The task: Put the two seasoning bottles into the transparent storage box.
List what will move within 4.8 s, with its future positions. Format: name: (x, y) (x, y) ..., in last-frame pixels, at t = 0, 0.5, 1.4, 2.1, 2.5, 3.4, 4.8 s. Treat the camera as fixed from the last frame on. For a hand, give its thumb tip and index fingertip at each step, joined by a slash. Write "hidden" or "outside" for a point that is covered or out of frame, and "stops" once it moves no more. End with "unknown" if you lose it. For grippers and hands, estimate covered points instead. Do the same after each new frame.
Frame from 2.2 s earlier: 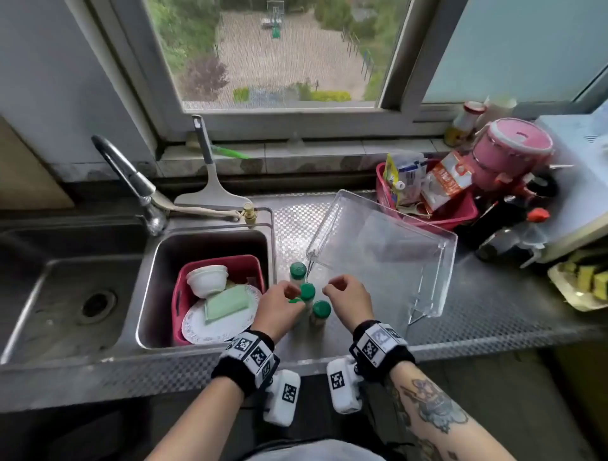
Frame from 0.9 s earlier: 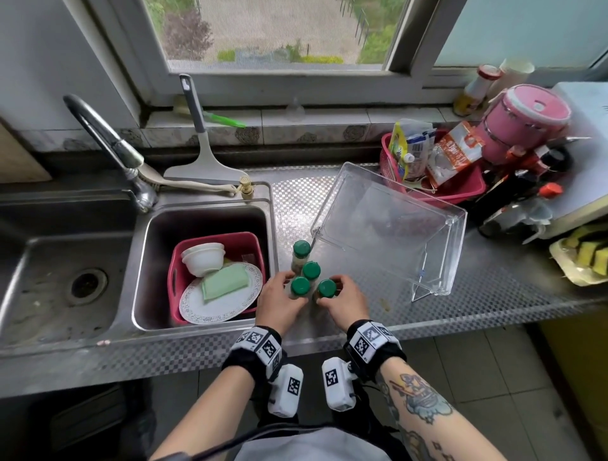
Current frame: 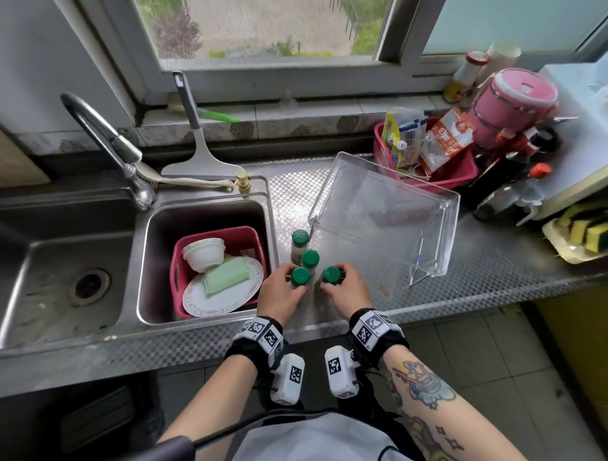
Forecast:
green-capped seasoning bottle with pale label: (299, 279) (309, 270) (365, 216) (408, 183) (412, 182) stops
green-capped seasoning bottle with orange label: (330, 279) (341, 266) (424, 202) (449, 196) (442, 191) stops
left hand: (307, 285)/(300, 271) (316, 278)/(311, 258) (377, 216)/(369, 197) (420, 182)/(414, 169) (424, 181)/(418, 169) (425, 184)/(419, 170) (426, 190)/(412, 173)
right hand: (321, 285)/(331, 271) (335, 273)/(344, 256) (420, 199)/(427, 187) (444, 194)/(450, 185) (438, 189)/(444, 181) stops

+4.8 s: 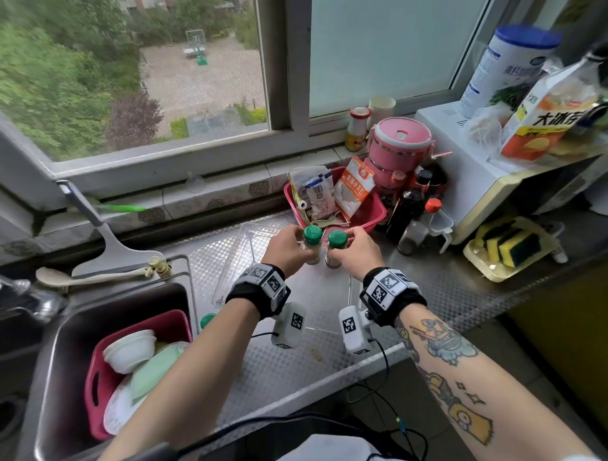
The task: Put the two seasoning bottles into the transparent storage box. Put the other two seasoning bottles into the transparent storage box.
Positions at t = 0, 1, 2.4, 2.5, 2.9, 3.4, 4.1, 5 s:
green-capped seasoning bottle: (207, 321) (207, 321) (212, 326) (212, 326) (210, 328) (203, 332) (219, 309) (249, 257)
green-capped seasoning bottle: hidden (207, 357) (220, 346) (220, 346) (221, 348) (225, 353) (239, 325) (272, 267)
left hand: (319, 251)/(307, 235) (205, 315)/(201, 300) (214, 335)/(214, 319) (214, 336)/(214, 320) (213, 338)/(213, 321) (208, 343)/(206, 324) (227, 313)/(220, 297) (257, 262)/(253, 248)
right hand: (328, 251)/(339, 237) (226, 330)/(241, 307) (217, 354)/(226, 337) (217, 356)/(225, 338) (219, 357)/(226, 339) (221, 363)/(232, 338) (239, 319)/(252, 303) (272, 266)/(284, 252)

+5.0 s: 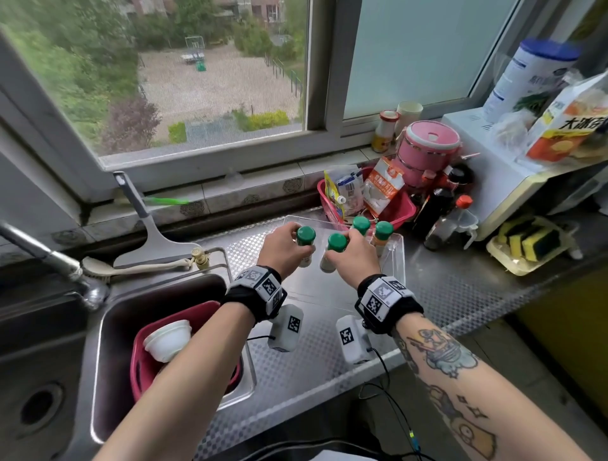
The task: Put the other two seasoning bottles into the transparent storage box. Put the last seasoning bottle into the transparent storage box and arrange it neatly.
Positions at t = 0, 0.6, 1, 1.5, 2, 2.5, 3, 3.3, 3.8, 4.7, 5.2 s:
green-capped seasoning bottle: (305, 244) (305, 233) (305, 228) (305, 225) (306, 225) (338, 243) (358, 247) (358, 249) stops
green-capped seasoning bottle: (333, 252) (330, 239) (328, 236) (326, 230) (326, 228) (364, 252) (381, 257) stops
left hand: (314, 249)/(308, 236) (314, 236)/(308, 224) (312, 231)/(308, 221) (311, 229)/(307, 217) (312, 228)/(308, 216) (344, 249)/(337, 234) (364, 251)/(356, 238) (364, 254)/(356, 239) (362, 258)/(356, 241) (368, 215)/(356, 211) (380, 231)/(360, 215)
right hand: (329, 252)/(338, 240) (326, 241)/(336, 228) (324, 237)/(333, 227) (327, 233)/(332, 216) (329, 230)/(329, 215) (358, 252)/(367, 238) (378, 259)/(387, 246) (376, 258)/(386, 245) (372, 259)/(387, 247) (385, 226)/(391, 218) (390, 226)/(402, 222)

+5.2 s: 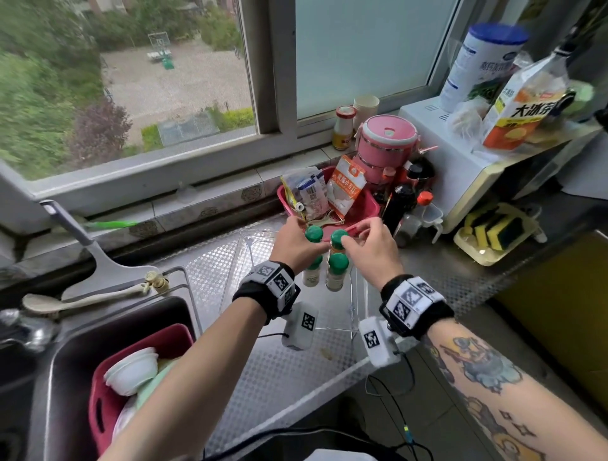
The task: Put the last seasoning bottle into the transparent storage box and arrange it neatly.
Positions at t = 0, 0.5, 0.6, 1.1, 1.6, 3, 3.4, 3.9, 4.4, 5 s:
green-capped seasoning bottle with pale label: (313, 237) (313, 237) (313, 237) (313, 237) (313, 237) (308, 262) (315, 292) (327, 308) (334, 308) (339, 307)
green-capped seasoning bottle: (312, 271) (311, 267) (313, 269) (337, 293) (348, 298) (342, 296) (342, 302) stops
left hand: (332, 243)/(312, 227) (320, 274)/(315, 258) (321, 275)/(315, 261) (347, 298)/(335, 281) (355, 306)/(345, 282) (313, 259)/(314, 240) (319, 290)/(312, 265) (332, 312)/(328, 293) (345, 310)/(334, 294) (348, 308)/(336, 295)
right hand: (343, 237)/(356, 230) (334, 278)/(340, 256) (333, 277)/(340, 257) (343, 275)/(341, 255) (364, 268)/(350, 253) (324, 300)/(342, 284) (341, 314)/(354, 287) (345, 325)/(353, 304) (338, 325)/(351, 304) (341, 326)/(348, 303)

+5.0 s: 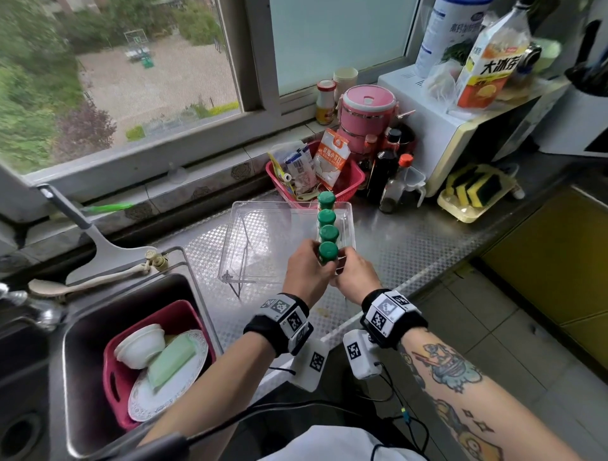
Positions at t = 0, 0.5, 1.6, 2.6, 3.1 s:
green-capped seasoning bottle with pale label: (328, 259) (327, 261) (330, 254) (338, 246) (339, 246)
green-capped seasoning bottle with orange label: (326, 202) (326, 202) (329, 198) (337, 191) (337, 191)
green-capped seasoning bottle: (329, 236) (329, 236) (329, 216) (337, 207) (340, 206)
green-capped seasoning bottle: (326, 219) (326, 219) (328, 213) (337, 206) (337, 205)
left hand: (336, 257)/(325, 247) (320, 251)/(312, 236) (314, 202)/(336, 199) (324, 191)/(343, 198) (323, 192)/(344, 198)
right hand: (331, 277)/(337, 257) (355, 258)/(348, 245) (339, 212)/(326, 209) (344, 199)/(334, 199) (341, 199)/(332, 199)

